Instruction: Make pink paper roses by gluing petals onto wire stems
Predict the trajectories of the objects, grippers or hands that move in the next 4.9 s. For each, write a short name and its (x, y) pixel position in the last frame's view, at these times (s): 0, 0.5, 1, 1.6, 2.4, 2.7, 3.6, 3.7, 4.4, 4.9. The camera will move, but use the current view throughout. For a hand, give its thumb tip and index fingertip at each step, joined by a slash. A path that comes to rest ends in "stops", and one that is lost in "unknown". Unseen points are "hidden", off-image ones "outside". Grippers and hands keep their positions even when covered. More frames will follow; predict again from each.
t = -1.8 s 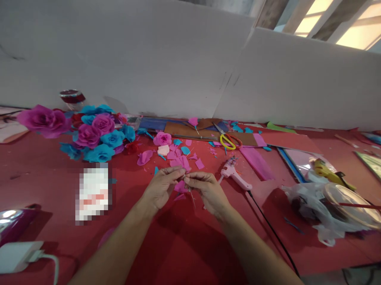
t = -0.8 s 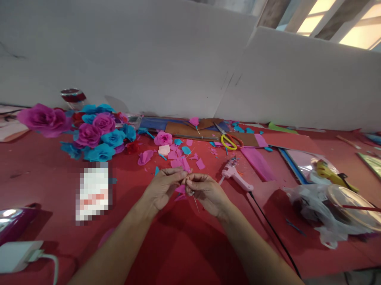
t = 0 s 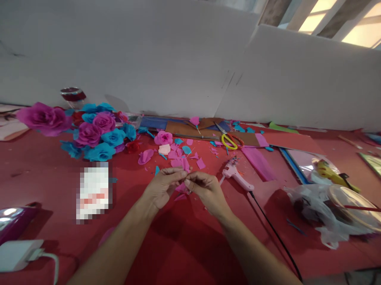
wire stem with pink paper bud: (188, 182) (188, 181) (186, 177) (188, 177) (188, 175) (187, 177) (184, 179) (183, 179) (187, 174) (184, 176)
left hand: (188, 173)/(184, 174) (188, 174)/(184, 176) (188, 176)/(180, 165) (184, 171)/(180, 161) (187, 174)/(181, 163) (186, 174)/(177, 162) (186, 174)/(176, 160) (186, 174)/(175, 160) (177, 161)/(178, 164) (185, 174)/(177, 157)

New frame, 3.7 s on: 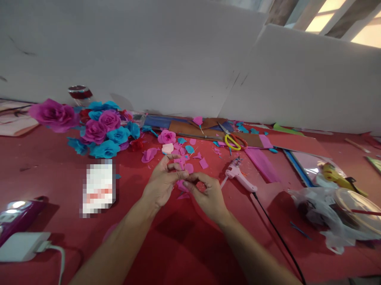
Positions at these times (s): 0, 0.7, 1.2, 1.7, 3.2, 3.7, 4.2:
wire stem with pink paper bud: (186, 177) (191, 173) (188, 175) (189, 173) (189, 176) (197, 167) (192, 173)
left hand: (190, 173)/(179, 158) (181, 160)/(182, 162) (189, 173)/(181, 156) (190, 171)/(185, 151) (193, 176)/(181, 147) (184, 165)/(179, 157) (193, 170)/(190, 169)
right hand: (186, 182)/(184, 184) (192, 177)/(190, 178) (190, 181)/(188, 184) (191, 180)/(189, 183) (189, 180)/(188, 181) (197, 173)/(197, 172) (192, 177)/(190, 177)

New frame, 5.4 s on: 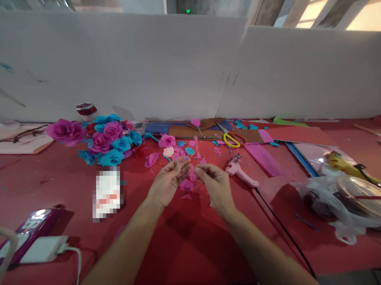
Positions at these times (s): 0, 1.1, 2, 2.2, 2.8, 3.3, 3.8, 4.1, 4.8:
wire stem with pink paper bud: (197, 158) (190, 175) (197, 160) (191, 168) (182, 173) (181, 176) (156, 162) (166, 167) (160, 164)
left hand: (183, 163)/(185, 160) (192, 180)/(183, 178) (182, 163)/(182, 169) (188, 167)/(190, 165) (184, 165)/(185, 165) (182, 165)/(181, 166) (163, 159)/(159, 163) (170, 158)/(171, 160) (168, 157)/(172, 161)
right hand: (197, 171)/(195, 170) (191, 180)/(188, 179) (198, 168)/(195, 174) (191, 172)/(190, 180) (186, 182)/(182, 189) (182, 185)/(178, 190) (186, 187)/(185, 192) (197, 172)/(196, 166) (191, 185)/(189, 182)

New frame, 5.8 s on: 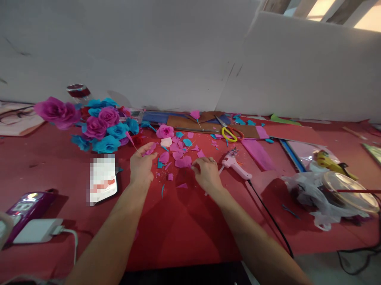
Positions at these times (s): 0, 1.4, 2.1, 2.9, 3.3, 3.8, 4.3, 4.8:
pink hot glue gun: (234, 164) (234, 164) (234, 164) (234, 164) (234, 164) (234, 164) (234, 164) (249, 167)
pink paper petal: hidden hidden (181, 158) (181, 160) (189, 163) (199, 174) (194, 186) (192, 182)
pink paper petal: hidden hidden hidden hidden hidden (209, 182) (227, 179) (231, 190)
left hand: (161, 151)/(157, 145) (171, 153)/(167, 153) (182, 157)/(178, 158) (182, 158)/(178, 160) (190, 166)/(187, 165) (199, 172)/(196, 171) (193, 179)/(188, 179) (190, 180)/(187, 178)
right hand: (195, 168)/(192, 166) (199, 159)/(196, 152) (193, 158)/(189, 160) (194, 159)/(193, 158) (183, 168)/(184, 168) (216, 180)/(218, 192) (241, 174)/(237, 166) (246, 173)/(244, 171)

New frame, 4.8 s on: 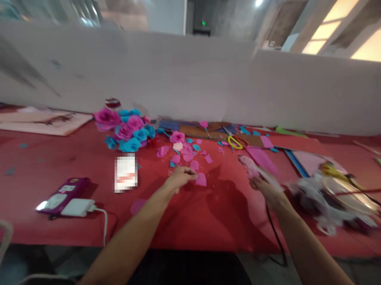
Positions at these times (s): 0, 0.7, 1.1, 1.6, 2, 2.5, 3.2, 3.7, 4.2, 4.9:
pink hot glue gun: (253, 169) (225, 194) (222, 194) (227, 194) (240, 188) (234, 165) (236, 168) stops
pink paper petal: (201, 180) (201, 184) (200, 184) (201, 185) (200, 184) (198, 167) (174, 159) (170, 162) (176, 160) (202, 155)
pink paper petal: (236, 189) (245, 208) (240, 207) (245, 203) (263, 210) (244, 192) (229, 176) hidden hidden hidden
left hand: (200, 178)/(197, 176) (199, 182)/(198, 183) (198, 182)/(198, 184) (199, 183)/(199, 184) (198, 181)/(198, 182) (194, 165)/(196, 165) (171, 157)/(169, 157) (167, 160)/(167, 159) (172, 157)/(174, 156) (167, 148)/(169, 151)
right hand: (250, 174)/(248, 173) (223, 198)/(226, 217) (219, 199)/(221, 216) (225, 198)/(227, 216) (237, 193)/(238, 206) (241, 171)/(237, 166) (208, 148)/(203, 148) (191, 154)/(188, 155) unknown

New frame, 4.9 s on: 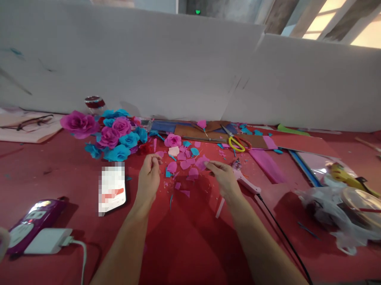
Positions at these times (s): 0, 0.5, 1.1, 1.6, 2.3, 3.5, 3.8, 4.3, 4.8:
wire stem with pink paper bud: (155, 152) (194, 174) (194, 173) (194, 173) (195, 173) (194, 180) (195, 181) (196, 180) (195, 178)
pink paper petal: (202, 163) (201, 165) (201, 165) (202, 165) (202, 166) (201, 174) (201, 174) (201, 173) (200, 170)
left hand: (160, 158)/(162, 160) (194, 174)/(193, 178) (196, 175)/(192, 172) (196, 175)/(193, 170) (195, 176)/(194, 171) (197, 177)/(197, 180) (196, 180)/(196, 183) stops
right hand: (205, 162)/(203, 166) (207, 163)/(205, 165) (207, 164)/(204, 167) (208, 164)/(206, 165) (207, 165)/(206, 165) (201, 173)/(199, 174) (200, 173)/(199, 176) (201, 173)/(200, 176) (198, 176)/(198, 176)

